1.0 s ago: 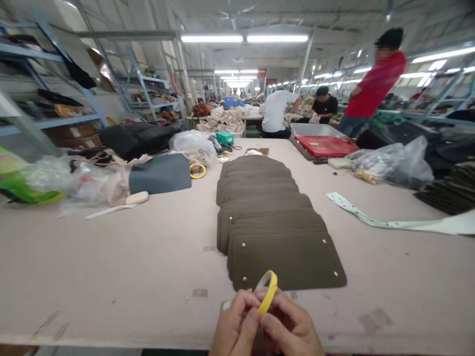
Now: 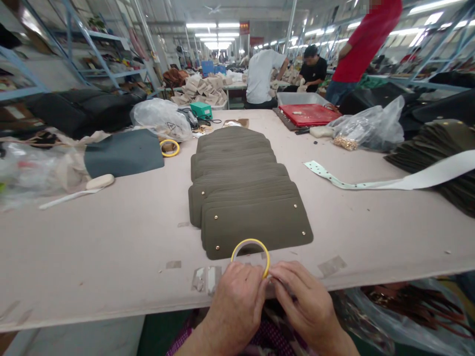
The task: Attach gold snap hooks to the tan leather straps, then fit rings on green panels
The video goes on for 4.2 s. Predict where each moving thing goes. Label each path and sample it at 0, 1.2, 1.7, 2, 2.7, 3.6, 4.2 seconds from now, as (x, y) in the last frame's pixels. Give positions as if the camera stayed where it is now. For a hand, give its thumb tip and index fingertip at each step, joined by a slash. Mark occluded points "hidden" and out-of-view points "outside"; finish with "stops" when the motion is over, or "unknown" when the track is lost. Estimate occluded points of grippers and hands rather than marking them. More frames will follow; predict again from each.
yellow tape roll: (250, 261) (282, 248) (268, 232) (267, 231) (267, 232) (261, 240) (263, 248)
olive green panel with gold studs: (257, 227) (257, 227) (257, 227) (257, 227) (257, 227) (247, 242) (249, 242)
left hand: (263, 282)/(266, 291) (303, 259)/(304, 268) (282, 249)/(284, 248) (283, 245)/(283, 248) (282, 250)/(283, 250) (275, 254)/(279, 231) (282, 259)/(287, 266)
right hand: (280, 280)/(269, 275) (302, 243)/(301, 251) (309, 230)/(307, 236) (305, 230)/(301, 234) (313, 233)/(306, 233) (302, 251)/(297, 248) (298, 261)/(290, 263)

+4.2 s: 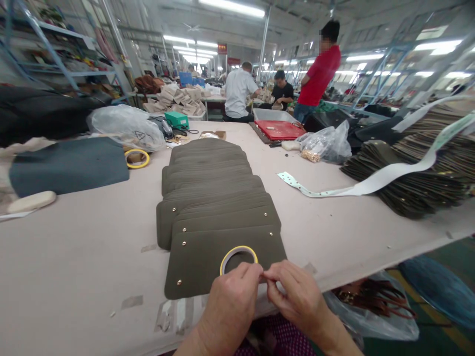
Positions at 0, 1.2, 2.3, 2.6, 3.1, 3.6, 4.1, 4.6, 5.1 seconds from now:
yellow tape roll: (239, 267) (248, 247) (239, 250) (238, 263) (239, 268) (250, 262) (242, 264) stops
olive green panel with gold studs: (225, 262) (225, 262) (221, 281) (217, 288) stops
olive green panel with gold studs: (226, 223) (226, 223) (226, 223) (226, 223) (226, 223) (226, 223) (226, 223) (226, 223) (227, 235)
left hand: (258, 277)/(263, 283) (265, 264)/(264, 266) (254, 264)/(264, 251) (251, 275)/(255, 252) (257, 279)/(261, 288) (266, 279)/(274, 287) (259, 286)/(260, 284) (258, 285)/(260, 285) (252, 274)/(255, 282)
right hand: (273, 277)/(266, 281) (270, 232)/(269, 233) (273, 259)/(272, 264) (269, 271)/(259, 266) (272, 278)/(267, 284) (272, 255)/(276, 262) (272, 247)/(274, 255) (275, 244)/(276, 241) (271, 246)/(270, 252)

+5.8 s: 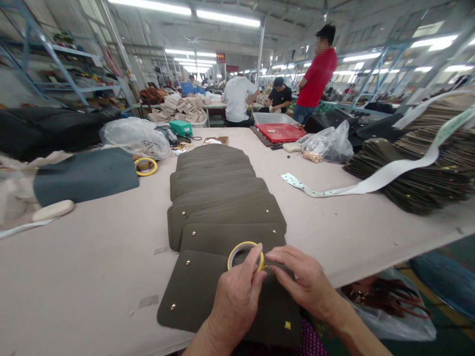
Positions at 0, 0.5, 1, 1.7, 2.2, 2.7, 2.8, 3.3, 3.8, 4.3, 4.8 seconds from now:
yellow tape roll: (246, 260) (250, 260) (256, 244) (254, 245) (249, 245) (248, 237) (250, 236) (252, 251) (250, 259) (251, 248) (250, 248)
left hand: (259, 272)/(260, 247) (266, 265)/(271, 271) (274, 256)/(276, 262) (270, 260)/(270, 262) (263, 252)/(267, 255) (263, 246)/(269, 239) (263, 246)/(270, 238) (266, 262)/(268, 238) (265, 261)/(269, 268) (268, 259)/(268, 264) (266, 263)/(266, 265)
right hand: (278, 267)/(267, 262) (281, 265)/(274, 270) (280, 232)/(280, 237) (278, 230)/(278, 227) (274, 232)/(273, 236) (276, 250)/(276, 254) (276, 249)/(276, 254) (282, 260)/(272, 252) (282, 263)/(275, 268) (279, 233)/(279, 239) (276, 235)/(274, 232)

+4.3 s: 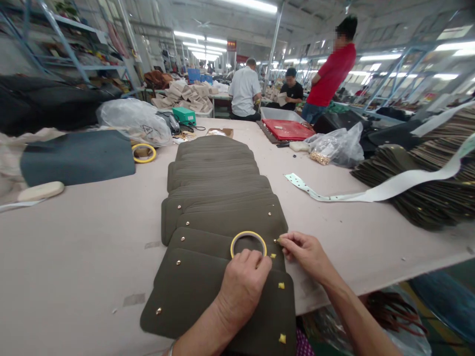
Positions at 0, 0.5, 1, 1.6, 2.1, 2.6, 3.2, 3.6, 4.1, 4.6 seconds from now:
yellow tape roll: (249, 251) (247, 250) (247, 251) (240, 243) (249, 252) (249, 250) (252, 235) (252, 236) (251, 236) (245, 233)
olive green panel with gold studs: (229, 222) (229, 222) (229, 222) (228, 224) (228, 230) (228, 230) (228, 230) (228, 230) (228, 230) (224, 232)
left hand: (266, 265)/(266, 271) (262, 268)/(263, 271) (263, 267)/(263, 271) (257, 257)/(262, 250) (264, 263)/(271, 243) (264, 261)/(270, 259) (269, 249)/(270, 253) (268, 252)/(268, 254) (266, 252)/(266, 254) (260, 242)/(261, 245)
right hand: (280, 238)/(279, 244) (275, 238)/(274, 235) (279, 245)/(273, 248) (276, 245)/(274, 250) (282, 260)/(273, 251) (280, 262)/(273, 265) (279, 226)/(277, 230) (275, 228)/(272, 231) (283, 230)/(279, 230) (274, 228)/(274, 231)

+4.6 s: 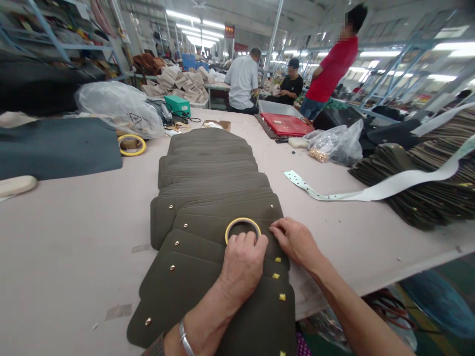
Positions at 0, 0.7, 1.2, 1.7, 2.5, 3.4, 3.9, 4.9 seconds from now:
yellow tape roll: (243, 235) (248, 235) (253, 249) (247, 244) (249, 238) (246, 234) (253, 230) (261, 244)
olive green panel with gold studs: (226, 213) (226, 213) (226, 213) (226, 213) (226, 213) (226, 213) (228, 224) (227, 225)
left hand: (259, 245)/(260, 248) (265, 245)/(273, 236) (271, 266)/(277, 242) unknown
right hand: (273, 229)/(273, 232) (285, 244)/(278, 246) (281, 266)/(272, 267) (283, 253)/(276, 259) (281, 231)/(279, 237) (279, 233)/(276, 236) (284, 253)/(282, 259) (292, 251)/(284, 251)

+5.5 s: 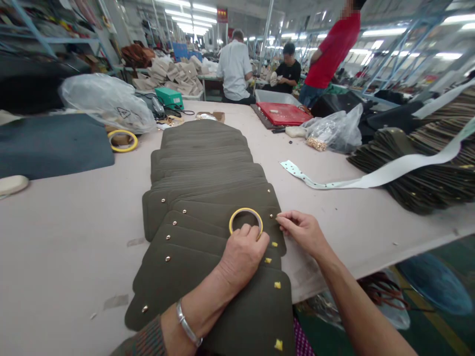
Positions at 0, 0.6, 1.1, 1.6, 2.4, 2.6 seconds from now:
left hand: (262, 241)/(261, 243) (261, 242)/(260, 244) (260, 241)/(260, 245) (257, 231)/(258, 236) (268, 243)/(277, 222) (268, 240)/(273, 233)
right hand: (279, 217)/(277, 220) (274, 216)/(275, 212) (273, 218)/(270, 220) (275, 234)/(273, 239) (279, 243)/(271, 244) (283, 243)/(276, 245)

